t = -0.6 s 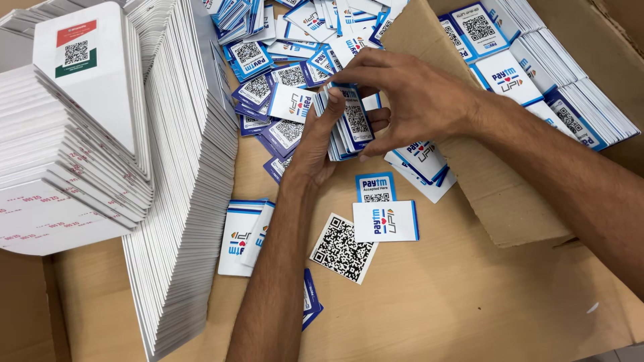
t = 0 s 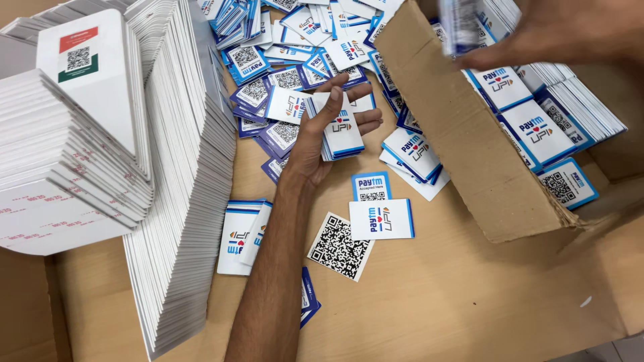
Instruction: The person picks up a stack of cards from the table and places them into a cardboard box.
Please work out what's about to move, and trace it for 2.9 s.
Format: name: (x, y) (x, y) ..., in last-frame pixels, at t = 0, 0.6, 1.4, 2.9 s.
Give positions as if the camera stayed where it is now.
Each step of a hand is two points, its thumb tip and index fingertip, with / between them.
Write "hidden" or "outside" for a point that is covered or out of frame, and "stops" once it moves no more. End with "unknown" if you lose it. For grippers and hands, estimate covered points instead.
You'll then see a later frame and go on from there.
stack of blue and white Paytm QR cards: (460, 25) (489, 88) (490, 79) (488, 86)
left hand: (335, 91)/(347, 75) (347, 92)/(352, 74) (349, 97)/(349, 77) (327, 100)/(352, 81)
right hand: (476, 75)/(511, 52) (508, 121)/(465, 56) (504, 111)/(505, 80) (368, 163)/(337, 87)

